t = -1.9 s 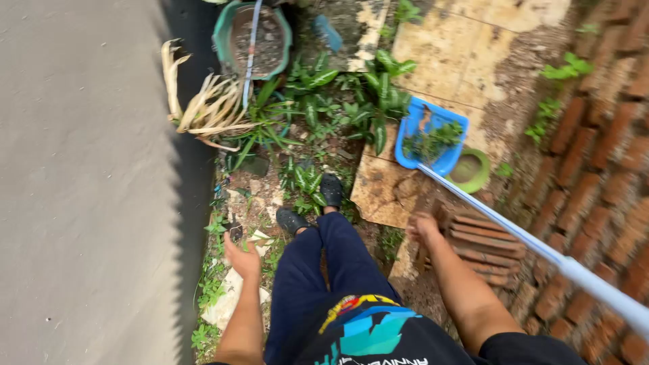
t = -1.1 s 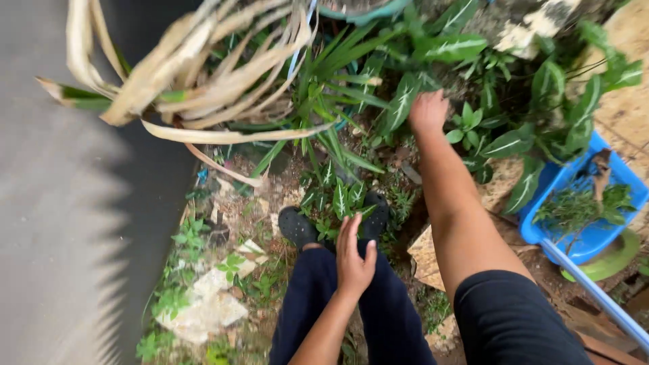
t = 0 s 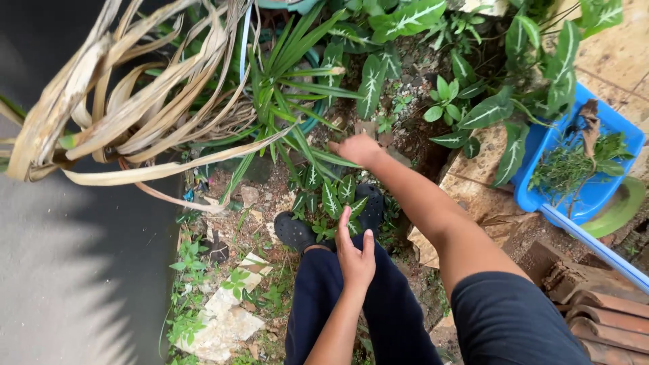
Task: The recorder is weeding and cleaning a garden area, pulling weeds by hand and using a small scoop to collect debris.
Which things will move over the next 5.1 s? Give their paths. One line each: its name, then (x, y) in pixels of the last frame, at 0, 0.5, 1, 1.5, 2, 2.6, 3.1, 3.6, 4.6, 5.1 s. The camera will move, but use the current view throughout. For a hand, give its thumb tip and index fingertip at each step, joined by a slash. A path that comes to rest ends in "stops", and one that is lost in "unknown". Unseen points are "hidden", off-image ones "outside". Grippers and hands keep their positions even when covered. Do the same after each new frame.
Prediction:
bunch of small leafy weeds: hidden (364, 136) (366, 131) (391, 91) (427, 35) (448, 27) (426, 52) (361, 70) (353, 59) (360, 63)
left hand: (369, 231)/(346, 210) (379, 228)/(357, 204) (382, 226)/(360, 203) (391, 222)/(370, 200) (398, 217)/(377, 193) (395, 214)/(380, 193) (403, 214)/(390, 193) (398, 204)/(376, 184) (377, 213)/(356, 192) (381, 216)/(363, 195)
right hand: (345, 150)/(343, 149) (373, 142)/(379, 148) (383, 132)/(382, 132) (429, 110)/(435, 106) (422, 47)/(442, 26) (442, 28)/(460, 33) (422, 56)/(418, 56) (364, 68)/(365, 67) (346, 36)/(361, 44) (360, 20)/(350, 38)

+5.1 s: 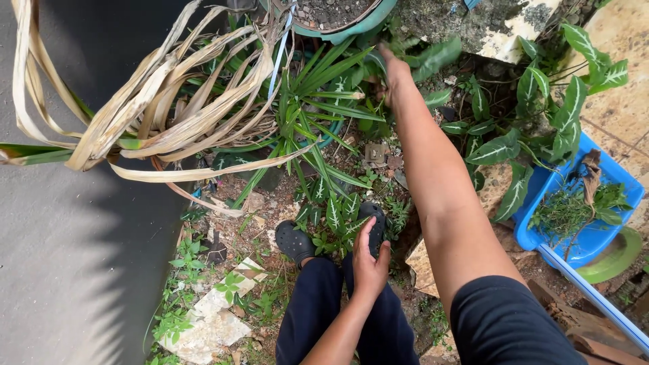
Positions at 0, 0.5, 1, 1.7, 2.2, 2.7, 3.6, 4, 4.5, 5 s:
bunch of small leafy weeds: (379, 91) (385, 112) (379, 112) (404, 100) (387, 173) (383, 178) (376, 177) (399, 149) (506, 74) (386, 81)
left hand: (386, 241)/(371, 219) (387, 239)/(373, 216) (391, 244)/(379, 220) (390, 246)/(374, 222) (362, 243)/(339, 224) (356, 247)/(332, 227) (356, 251)/(333, 229) (371, 246)/(349, 224) (385, 242)/(364, 218) (377, 237)/(356, 216)
right hand: (384, 53)/(373, 67) (387, 73)/(385, 78) (367, 75)/(369, 90) (406, 105)/(405, 114) (355, 177)/(343, 153) (355, 197)/(357, 194) (348, 169)/(350, 167) (396, 142)/(393, 142) (515, 76)/(514, 73) (372, 103)/(373, 98)

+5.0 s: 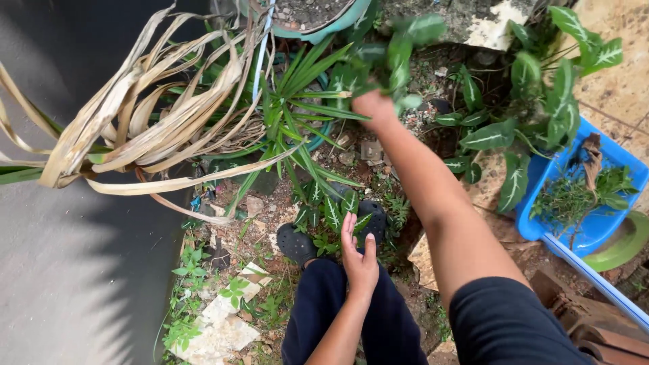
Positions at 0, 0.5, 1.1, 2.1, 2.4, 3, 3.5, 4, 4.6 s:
bunch of small leafy weeds: (373, 76) (361, 115) (348, 155) hidden hidden (398, 201) outside outside outside
left hand: (370, 235)/(348, 214) (364, 236)/(341, 215) (369, 241)/(350, 219) (357, 238)/(337, 219) (361, 238)/(341, 217) (349, 251)/(332, 230) (352, 321)/(335, 290) (363, 338)/(346, 308) (261, 351)/(227, 328)
right hand: (360, 99)/(361, 94) (364, 89)/(368, 90) (363, 154)/(365, 151) (356, 74)/(360, 68) (354, 80)/(357, 78) (415, 200)/(418, 193) outside (594, 234)/(638, 217) (406, 222)/(397, 203)

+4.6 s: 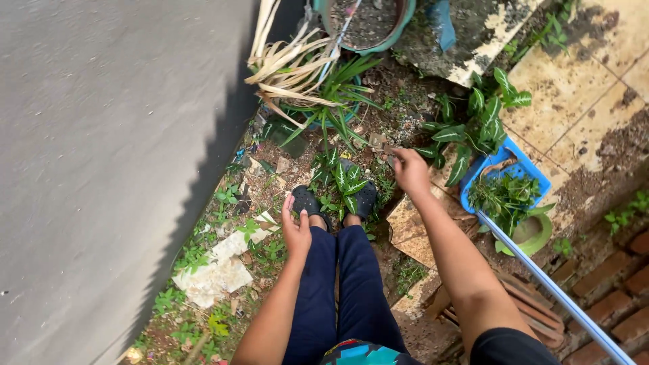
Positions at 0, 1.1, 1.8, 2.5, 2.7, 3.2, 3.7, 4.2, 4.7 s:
bunch of long-leaved weeds: hidden hidden hidden hidden hidden (288, 220) (300, 260) (283, 262) (299, 260)
left hand: (304, 210)/(289, 194) (251, 269)/(235, 265) (280, 274)/(273, 269) (275, 285)/(272, 285) (290, 276)/(289, 276) (265, 284)/(264, 280) (268, 294)/(269, 293) (268, 303)/(270, 302) (270, 309)/(274, 309)
right hand: (394, 159)/(392, 149) (340, 181)/(334, 176) (276, 239)/(273, 234) (269, 233)/(267, 230) (291, 221)/(284, 216) (288, 218)/(289, 212) (284, 254)/(280, 259) (272, 261)/(263, 262) (285, 264)/(288, 259)

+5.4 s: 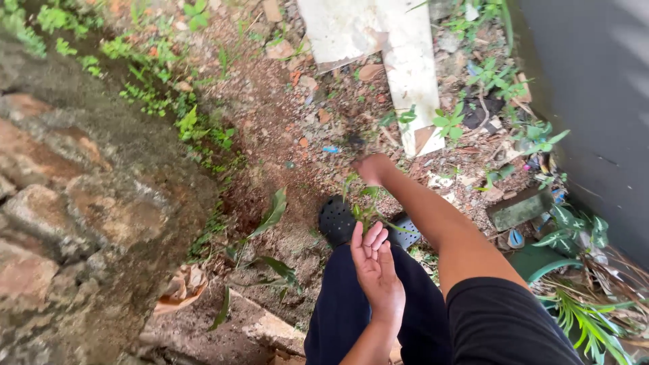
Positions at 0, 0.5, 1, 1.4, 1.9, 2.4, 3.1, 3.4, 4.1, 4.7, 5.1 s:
bunch of long-leaved weeds: (363, 198) (412, 123) (430, 96) (442, 92) (467, 95) (482, 119) (408, 185) (423, 170) (401, 184) (412, 195) (559, 326)
left hand: (386, 246)/(362, 225) (413, 249)/(393, 227) (421, 253)/(400, 229) (422, 256)/(403, 231) (435, 256)/(416, 230) (463, 265)/(446, 239) (459, 272)/(445, 248) (456, 277)/(441, 252) (459, 272)/(444, 249) (424, 259)/(409, 237) outside/(347, 363)
right hand: (361, 170)/(360, 169) (442, 125)/(446, 129) (457, 89)/(457, 81) (470, 98)/(469, 95) (498, 94)/(509, 81) (509, 136)/(511, 118) (424, 188)/(427, 168) (443, 171)/(441, 173) (416, 184)/(414, 175) (425, 199)/(428, 188) (558, 335)/(562, 342)

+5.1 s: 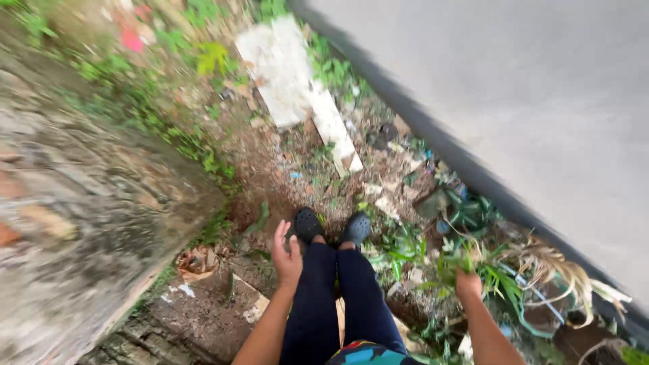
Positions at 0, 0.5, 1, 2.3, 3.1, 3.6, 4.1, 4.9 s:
bunch of long-leaved weeds: (458, 262) (533, 271) outside outside outside outside outside outside
left hand: (293, 234)/(282, 219) (321, 273)/(316, 252) (454, 264)/(471, 244) outside outside outside outside outside
right hand: (455, 266)/(467, 275) (552, 282)/(543, 279) outside outside outside outside outside outside

